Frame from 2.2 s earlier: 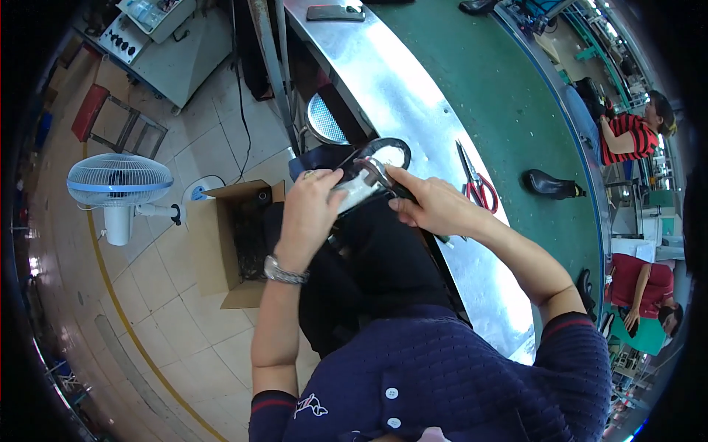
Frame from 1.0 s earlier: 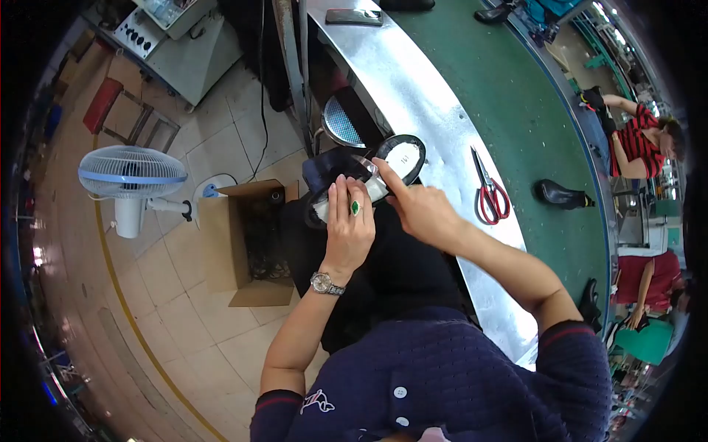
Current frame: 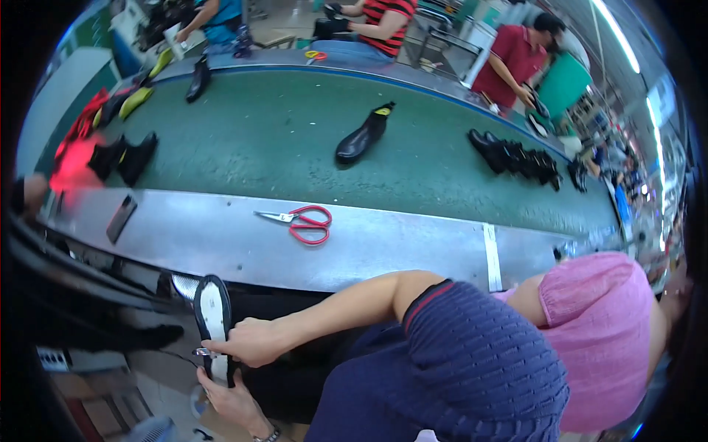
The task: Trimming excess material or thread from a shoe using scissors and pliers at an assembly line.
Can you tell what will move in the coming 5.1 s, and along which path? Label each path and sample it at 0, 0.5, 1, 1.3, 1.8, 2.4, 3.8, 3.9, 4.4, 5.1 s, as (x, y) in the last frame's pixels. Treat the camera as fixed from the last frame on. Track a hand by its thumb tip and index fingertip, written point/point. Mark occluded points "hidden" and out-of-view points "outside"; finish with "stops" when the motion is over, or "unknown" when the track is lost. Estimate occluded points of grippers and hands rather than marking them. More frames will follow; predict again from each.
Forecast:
green-handled pliers: (210, 352) (301, 267) (297, 271) stops
black ankle boot with white insole: (215, 326) (212, 321) (259, 337) (274, 359) hidden hidden hidden hidden hidden hidden
left hand: (234, 374)/(198, 366) (227, 320)/(190, 310) (278, 351)/(244, 329) (256, 364)/(243, 354) (227, 410)/(221, 404) (220, 413)/(225, 414) (216, 416)/(221, 417) (215, 416)/(221, 416) (212, 418)/(219, 421) (208, 414)/(218, 417)
right hand: (240, 360)/(203, 343) (318, 277)/(305, 259) (505, 134)/(511, 134) (512, 137)/(519, 136) (518, 138)/(523, 135) (519, 141)/(523, 136) (499, 128)/(500, 124) (494, 132)/(494, 128) (421, 148)/(419, 150) (303, 230)/(300, 226)

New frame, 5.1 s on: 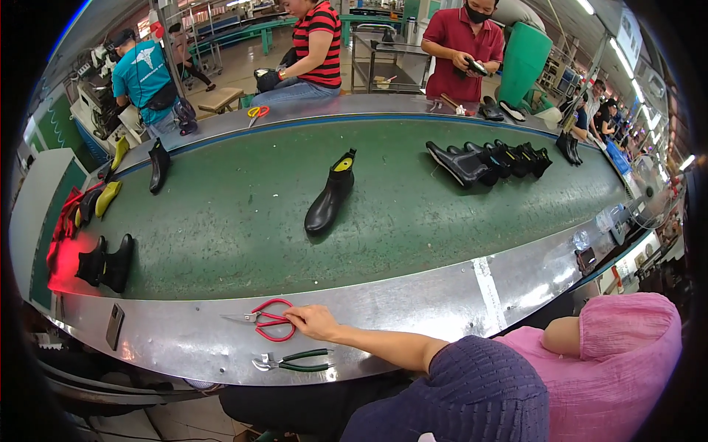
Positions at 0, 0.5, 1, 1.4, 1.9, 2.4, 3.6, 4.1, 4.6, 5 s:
green-handled pliers: (287, 362) (287, 362) (287, 362) (287, 362) (287, 362) (275, 384) outside outside outside outside
right hand: (289, 317)/(286, 312) (288, 317)/(286, 313) (286, 317)/(284, 313) (256, 361)/(246, 347) (280, 374)/(263, 353) (272, 407)/(254, 392) outside outside outside outside

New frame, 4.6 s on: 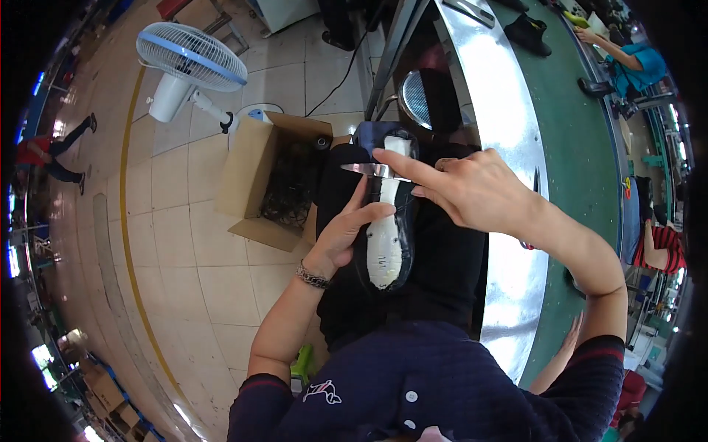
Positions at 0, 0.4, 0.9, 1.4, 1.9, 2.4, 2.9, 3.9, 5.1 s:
green-handled pliers: (386, 171) (389, 186) (359, 263) (369, 238) (455, 182) (528, 253) stops
black ankle boot with white insole: (386, 215) (384, 212) (386, 205) (382, 207) (351, 208) (363, 168) (565, 162) (561, 295) (561, 295)
left hand: (387, 209)/(376, 178) (364, 212)/(374, 193) (386, 262)/(384, 219) (383, 265)/(367, 214) (319, 227)/(338, 223) (359, 179)/(333, 141) (524, 242)/(508, 167) (385, 360)/(380, 321) (552, 266)/(567, 249)
right hand: (427, 194)/(384, 149) (415, 207)/(383, 167) (419, 254)/(354, 229) (418, 247)/(365, 219) (435, 210)/(451, 166) (489, 250)/(513, 234) (528, 268)/(554, 232) (516, 237)/(521, 229) (466, 238)/(476, 228)

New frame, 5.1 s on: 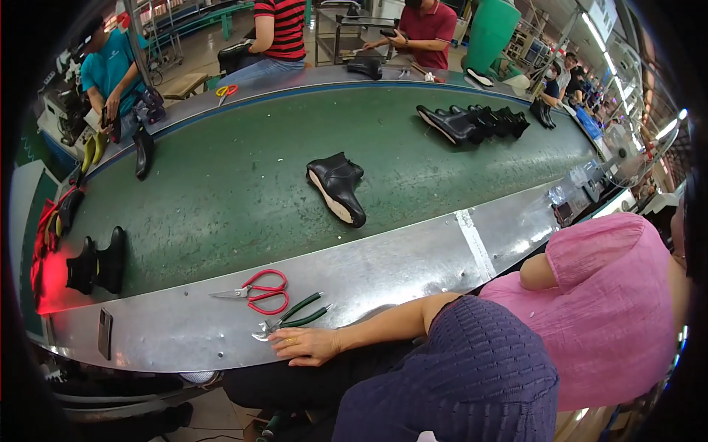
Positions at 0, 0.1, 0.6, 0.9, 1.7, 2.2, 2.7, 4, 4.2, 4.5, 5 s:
left hand: outside outside outside outside (137, 360)/(113, 353) (149, 390)/(132, 384) outside (194, 378)/(186, 374) (196, 386)/(188, 381) outside outside
right hand: (294, 365)/(282, 358) (294, 363)/(282, 355) (292, 360)/(281, 354) (290, 360)/(281, 354) (283, 372)/(275, 363) (283, 372)/(276, 364) (283, 364)/(277, 361) (277, 363)/(269, 359) (277, 365)/(270, 362) (295, 349)/(284, 349) (171, 313)/(162, 311)

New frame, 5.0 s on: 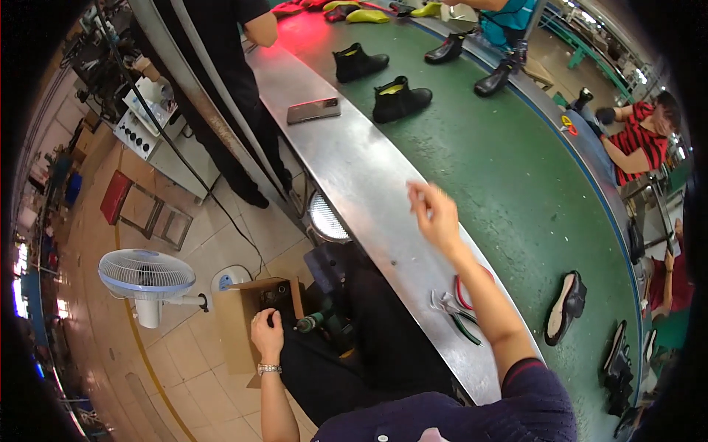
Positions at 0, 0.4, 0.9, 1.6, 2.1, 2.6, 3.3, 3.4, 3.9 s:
green-handled pliers: (454, 315) (454, 315) (454, 315) (449, 312) (446, 309) (406, 342) (320, 353) (316, 353) (311, 339)
black ankle boot with zip tie: (400, 102) (396, 98) (429, 148) (325, 332) (304, 366) (310, 370) (305, 370) stops
left hand: (275, 313)/(271, 313) (277, 307)/(274, 307) (313, 292)/(298, 267) (338, 378)/(315, 340) (274, 360)/(284, 352) (289, 352)/(268, 328) (282, 328)/(277, 314) (283, 329)/(277, 313) (282, 326)/(283, 310)
right hand: (413, 198)/(410, 187) (375, 108)/(384, 94) (439, 88)/(442, 111) (419, 284)/(417, 273) (437, 326)/(446, 306) (393, 352)/(388, 325) (328, 359)/(325, 342) (329, 368)/(323, 339) (318, 351)/(313, 321)

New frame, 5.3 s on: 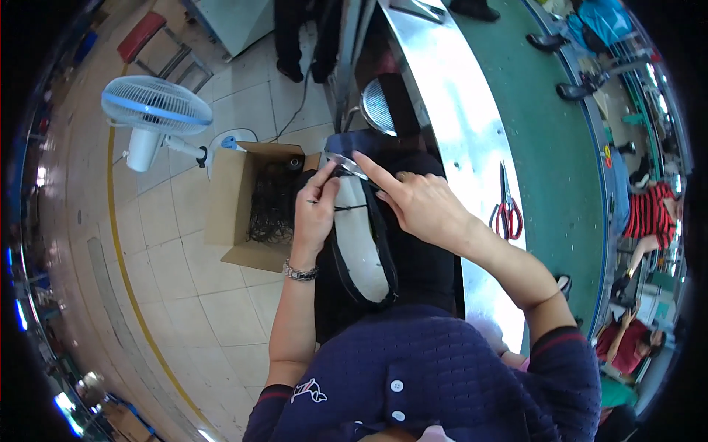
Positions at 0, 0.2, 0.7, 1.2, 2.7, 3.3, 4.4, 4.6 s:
green-handled pliers: (360, 172) (355, 174) (472, 170) stops
red-handled scissors: (507, 207) (507, 207) (507, 207) (507, 213) (584, 270) (588, 272) (408, 282) (397, 283)
black ankle boot with zip tie: (361, 238) (357, 247) (345, 240) (348, 239) (360, 245) (354, 235) (354, 243) (357, 243)
left hand: (339, 180)/(340, 161) (334, 186)/(340, 164) (327, 163)/(336, 160) (323, 202)/(312, 175) (324, 209)/(324, 193) (322, 203)/(313, 190) (333, 213)/(331, 211) (328, 218)/(329, 211)
right hand: (389, 198)/(366, 153) (385, 202)/(360, 156) (451, 185)/(467, 163) (488, 234)/(501, 223) (596, 264)/(581, 261) (603, 271)/(587, 264) (424, 273)/(403, 311) (395, 276)/(394, 313)

